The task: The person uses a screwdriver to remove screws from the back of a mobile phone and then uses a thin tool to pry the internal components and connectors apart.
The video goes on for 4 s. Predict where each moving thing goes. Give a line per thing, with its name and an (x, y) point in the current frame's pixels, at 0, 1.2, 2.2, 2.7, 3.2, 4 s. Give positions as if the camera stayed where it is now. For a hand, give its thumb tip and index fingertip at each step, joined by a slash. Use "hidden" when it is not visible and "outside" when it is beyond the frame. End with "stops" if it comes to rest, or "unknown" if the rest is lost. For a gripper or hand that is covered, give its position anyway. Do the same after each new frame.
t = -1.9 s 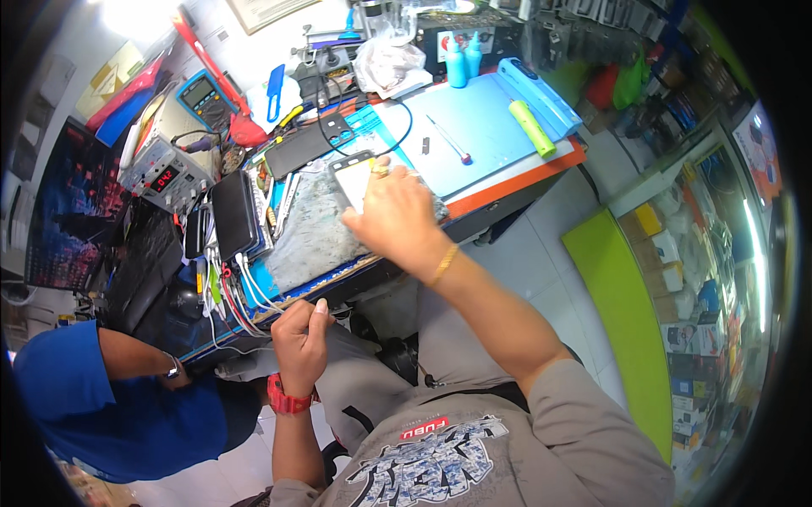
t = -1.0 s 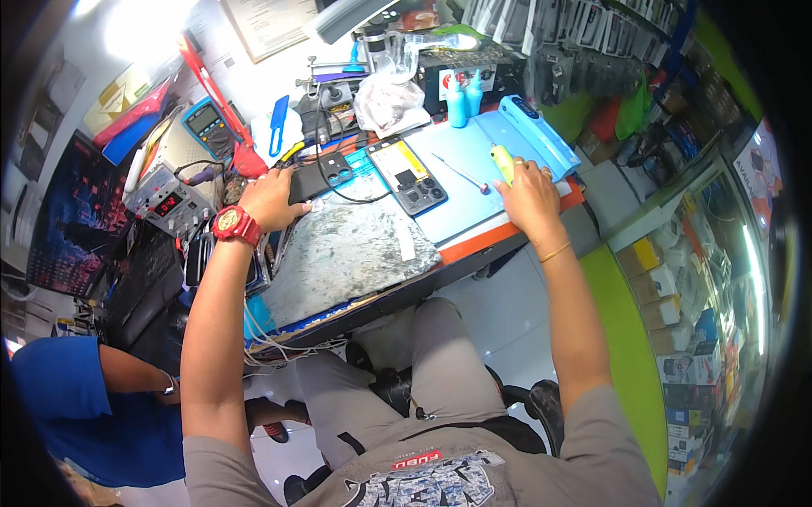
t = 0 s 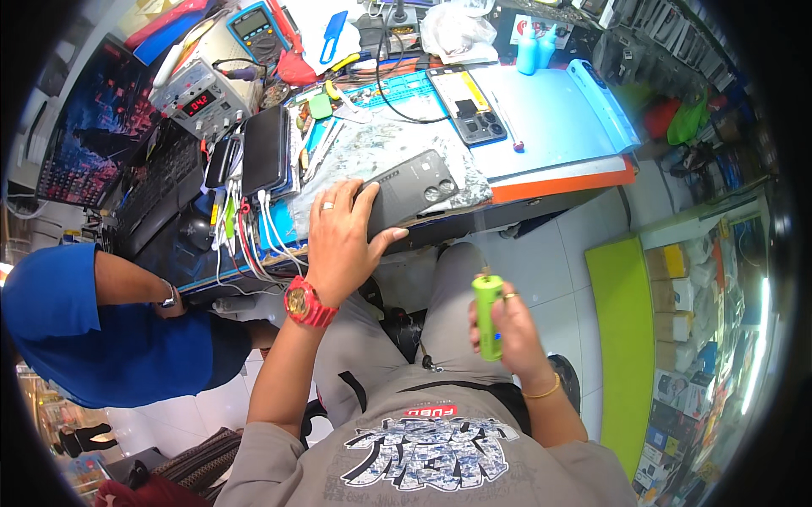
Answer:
dark gray phone back cover: (400, 193) (389, 180) stops
green electric tool with thin metal tip: (488, 312) (421, 308) stops
left hand: (393, 229)/(373, 188) (382, 220)/(374, 215) stops
right hand: (489, 303)/(480, 285) (424, 275)/(412, 294) (426, 275)/(412, 291) (428, 273)/(412, 291) stops

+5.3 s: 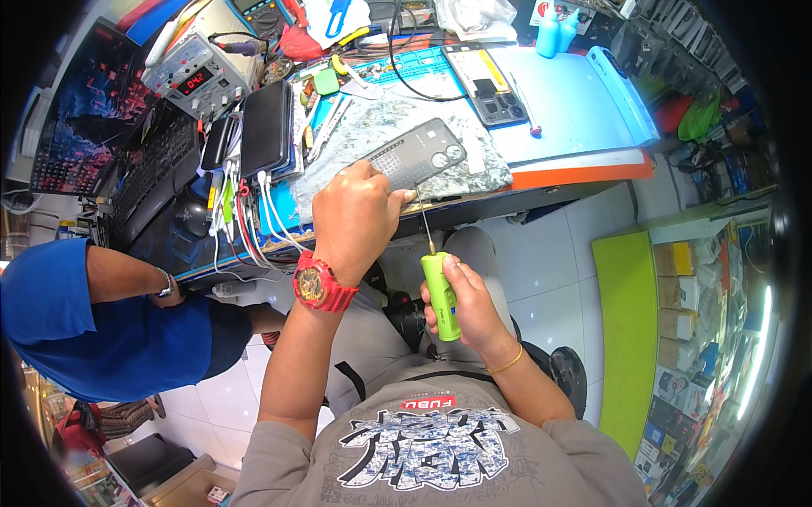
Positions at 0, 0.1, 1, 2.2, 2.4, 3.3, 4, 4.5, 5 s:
dark gray phone back cover: (403, 157) (404, 157) (389, 174) stops
green electric tool with thin metal tip: (439, 293) (439, 293) (423, 297) stops
left hand: (404, 196)/(378, 200) (406, 194)/(378, 199) (387, 212)/(380, 193) (390, 225)/(380, 195) (389, 225)/(378, 195) (394, 222)/(376, 196) (395, 221)/(376, 196) (399, 220)/(376, 196) (402, 219)/(375, 197)
right hand: (450, 255)/(427, 274) (451, 254)/(428, 273) (422, 271)/(411, 273) (421, 274)/(410, 272) (418, 276)/(409, 273) (418, 275)/(407, 274) stops

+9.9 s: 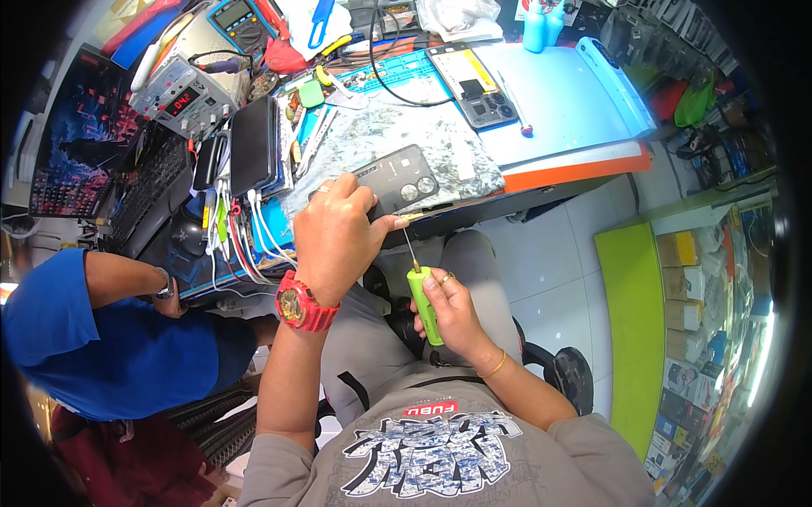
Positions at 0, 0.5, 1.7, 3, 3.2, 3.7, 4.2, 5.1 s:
dark gray phone back cover: (382, 184) (382, 183) (381, 183) (382, 183) (381, 182) (380, 183) (382, 182) (362, 185)
left hand: (394, 223)/(366, 213) (393, 223)/(367, 208) (387, 222)/(369, 205) (400, 221)/(367, 209) (407, 219)/(367, 211) (411, 218)/(366, 212) (411, 217)/(366, 210) (385, 224)/(379, 205)

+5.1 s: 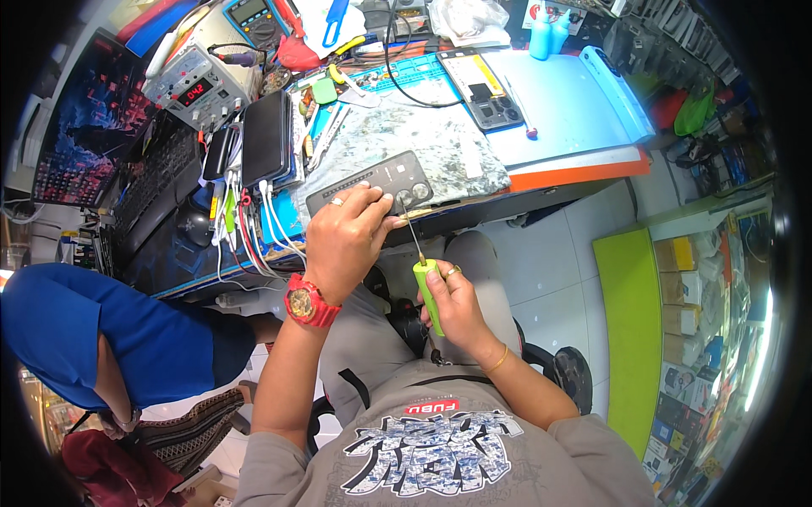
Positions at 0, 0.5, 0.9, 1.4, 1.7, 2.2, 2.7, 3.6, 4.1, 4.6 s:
left hand: (393, 220)/(388, 200) (398, 223)/(385, 203) (403, 231)/(384, 204) (408, 230)/(381, 207) stops

